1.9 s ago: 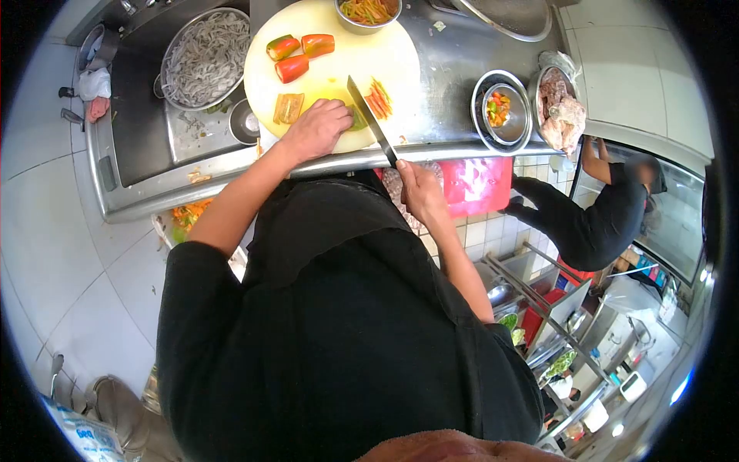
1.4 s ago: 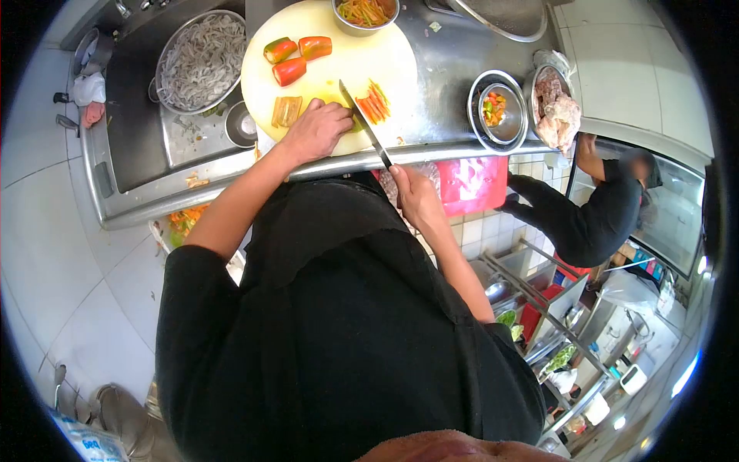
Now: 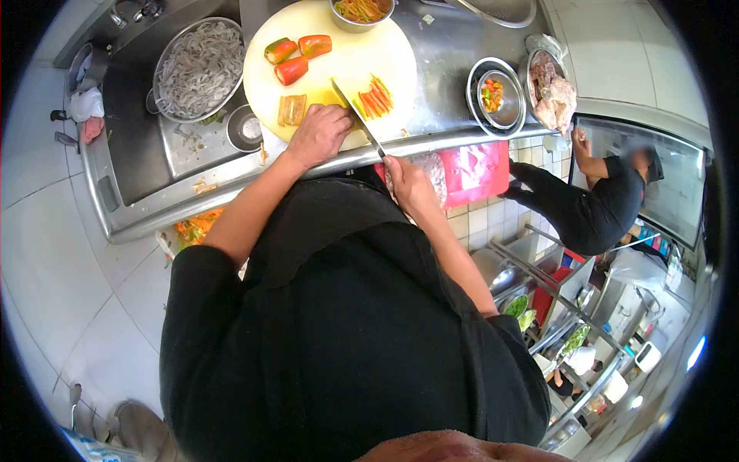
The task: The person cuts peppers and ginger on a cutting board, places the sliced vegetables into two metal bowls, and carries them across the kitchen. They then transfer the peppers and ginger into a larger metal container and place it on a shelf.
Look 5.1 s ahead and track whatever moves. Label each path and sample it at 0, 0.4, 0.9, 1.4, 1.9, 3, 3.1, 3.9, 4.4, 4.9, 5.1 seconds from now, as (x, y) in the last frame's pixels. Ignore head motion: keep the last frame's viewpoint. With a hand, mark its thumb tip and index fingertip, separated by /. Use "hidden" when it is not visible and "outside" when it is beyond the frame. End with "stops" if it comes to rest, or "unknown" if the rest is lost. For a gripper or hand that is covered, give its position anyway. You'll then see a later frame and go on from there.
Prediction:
cleaver with wooden handle: (358, 118) (356, 118) (352, 119) (356, 130) (353, 132) (357, 121) (354, 116) (354, 127) (348, 123) (347, 125) (342, 116)
flat yellow-orange pepper slice: (292, 110) (292, 110) (292, 110) (292, 110) (301, 108) (348, 123) (347, 123) (343, 125) (341, 125) hidden hidden
left hand: (348, 133)/(350, 125) (345, 132)/(348, 125) (344, 134)/(346, 128) (343, 131)/(345, 127) (293, 124)/(301, 105) (340, 128)/(347, 119) (339, 130)/(347, 121) (338, 128)/(339, 121) stops
right hand: (390, 159)/(390, 164) (388, 159)/(386, 166) (383, 161)/(383, 166) (384, 167)/(388, 180) (387, 167)/(387, 192) (378, 166)/(374, 174) (374, 163)/(373, 172) (373, 167)/(373, 176) (371, 166)/(373, 179) (369, 166)/(372, 181) (365, 163)/(365, 173)

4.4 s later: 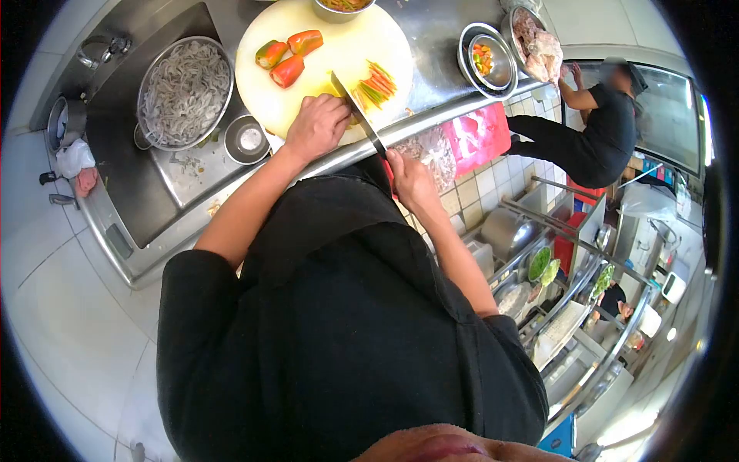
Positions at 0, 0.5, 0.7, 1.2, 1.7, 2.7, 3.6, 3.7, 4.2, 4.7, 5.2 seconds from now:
cleaver with wooden handle: (359, 113) (358, 115) (352, 107) (349, 112) (349, 117) (383, 118) (421, 82) (419, 91) (417, 95) (434, 25) (421, 84)
bunch of thin pepper strips: (376, 87) (376, 87) (376, 87) (376, 87) (376, 87) (376, 87) (367, 89) (366, 87) (362, 56) outside outside
left hand: (348, 121)/(347, 114) (344, 122)/(343, 114) (345, 121)/(343, 116) (340, 124)/(342, 116) (337, 123)/(336, 118) (369, 123)/(362, 120) (372, 105)/(345, 105) (380, 95)/(351, 96) (382, 70)/(352, 64) outside (357, 74)/(348, 75)
right hand: (392, 151)/(394, 163) (391, 151)/(394, 165) (386, 149)/(386, 159) (382, 153)/(381, 159) (383, 157)/(384, 166) (401, 162)/(415, 142) (460, 104)/(462, 118) (457, 111)/(460, 126) (452, 118)/(450, 134) (460, 69)/(460, 88) (438, 129)/(435, 138)

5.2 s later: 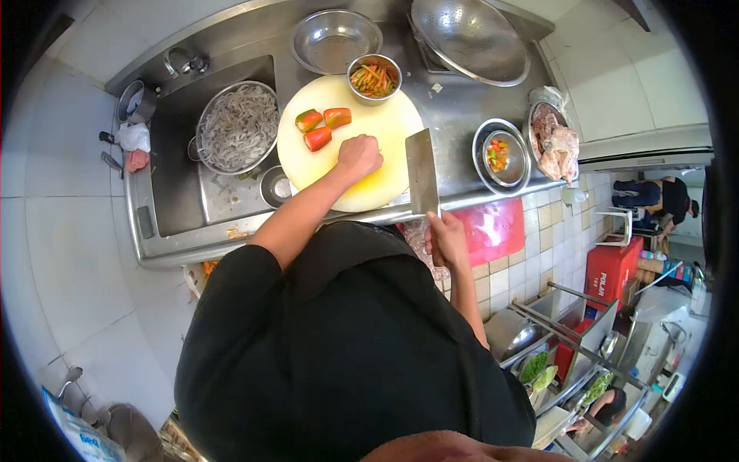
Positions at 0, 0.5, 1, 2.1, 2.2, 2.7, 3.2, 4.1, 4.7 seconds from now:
cleaver with wooden handle: (421, 171) (420, 173) (336, 197) (397, 200) (401, 201) (425, 192) (414, 173) (404, 164) (393, 177)
red pepper piece: (318, 139) (298, 130) (269, 118) (365, 164) (369, 164) (400, 162) (399, 162) (391, 162) (387, 163)
left hand: (373, 154)/(367, 153) (328, 141)/(318, 129) (284, 123)/(261, 106) (365, 176)/(366, 154) (370, 174)/(369, 151) (396, 162)/(394, 160) (392, 160)/(387, 155) (378, 161)/(368, 153) (365, 158)/(361, 157)
right hand: (429, 213)/(426, 221) (424, 217)/(423, 216) (379, 218)/(373, 200) (418, 234)/(421, 234) (420, 234)/(424, 233) (435, 226)/(432, 236) (422, 203)/(416, 213) (409, 195)/(406, 202) (402, 207)/(397, 213)

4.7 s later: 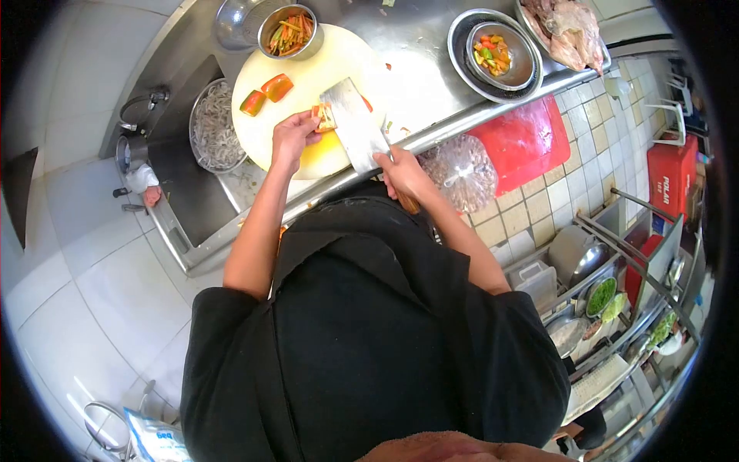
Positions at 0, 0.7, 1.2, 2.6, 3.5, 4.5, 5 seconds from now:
cleaver with wooden handle: (356, 125) (349, 122) (345, 138) (361, 146) (368, 138) (364, 168) (373, 172)
red pepper piece: (327, 118) (362, 104) (352, 105) (346, 94) stops
green and orange pepper piece: (253, 103) (253, 103) (253, 103) (253, 103) (308, 129) (320, 138) (332, 133)
left hand: (318, 116)/(318, 115) (323, 126)/(315, 127) (320, 136)/(311, 134) (209, 264)/(207, 266) (309, 134)/(299, 113) (324, 147)/(316, 130) (334, 136)/(322, 126)
right hand: (375, 155)/(377, 161) (368, 153)/(373, 160) (366, 166)/(369, 174) (397, 183)/(409, 177) (396, 175)/(406, 173) (393, 203)/(405, 201) (380, 212)/(384, 226)

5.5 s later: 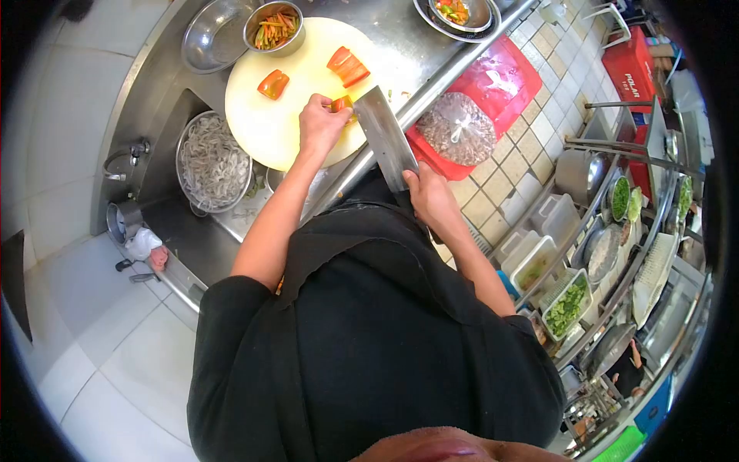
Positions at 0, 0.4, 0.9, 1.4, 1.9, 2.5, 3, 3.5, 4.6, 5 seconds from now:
cleaver with wooden handle: (386, 137) (386, 133) (380, 128) (371, 131) (365, 132) (355, 136) (344, 131) (341, 140) (343, 122) (393, 110)
green and orange pepper piece: (343, 109) (346, 110) (347, 110) (344, 112) (347, 117) (326, 126) (316, 138) (312, 135) (318, 125) (318, 125)
left hand: (350, 110)/(329, 106) (344, 111)/(328, 107) (340, 109)/(333, 109) (336, 110)/(332, 107) (345, 119)/(333, 114) (316, 126)/(312, 119) (305, 142)/(299, 135) (301, 142)/(301, 143) (280, 189)/(273, 182) (282, 225)/(271, 222)
right hand: (408, 173)/(417, 181) (407, 164)/(415, 174) (397, 157)/(398, 171) (388, 156)/(386, 168) (382, 157)/(384, 171) (374, 160)/(376, 175) (363, 156)/(366, 168) (363, 165)/(367, 176) (374, 153)/(387, 160) (413, 149)/(415, 157)

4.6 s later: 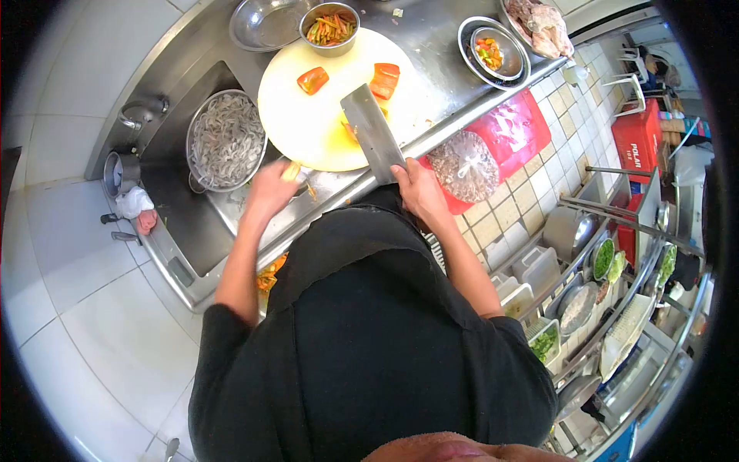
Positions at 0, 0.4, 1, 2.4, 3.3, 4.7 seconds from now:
cleaver with wooden handle: (373, 133) (421, 133) (427, 155) (379, 171) (395, 145) (375, 144)
green and orange pepper piece: (351, 131) (351, 131) (385, 74) (368, 72) stops
orange-red pepper piece: (312, 81) (312, 81) (312, 81) (342, 133) (359, 131) (345, 136)
left hand: (296, 180)/(290, 172) (286, 217)/(274, 212) (372, 80)/(363, 72) (345, 144)/(340, 125) (361, 132)/(348, 123) (344, 136)/(340, 129)
right hand: (395, 168)/(404, 178) (432, 172)/(431, 180) (432, 190)/(431, 200) (402, 204)/(414, 208) (404, 176)/(403, 190) (384, 174)/(383, 188)

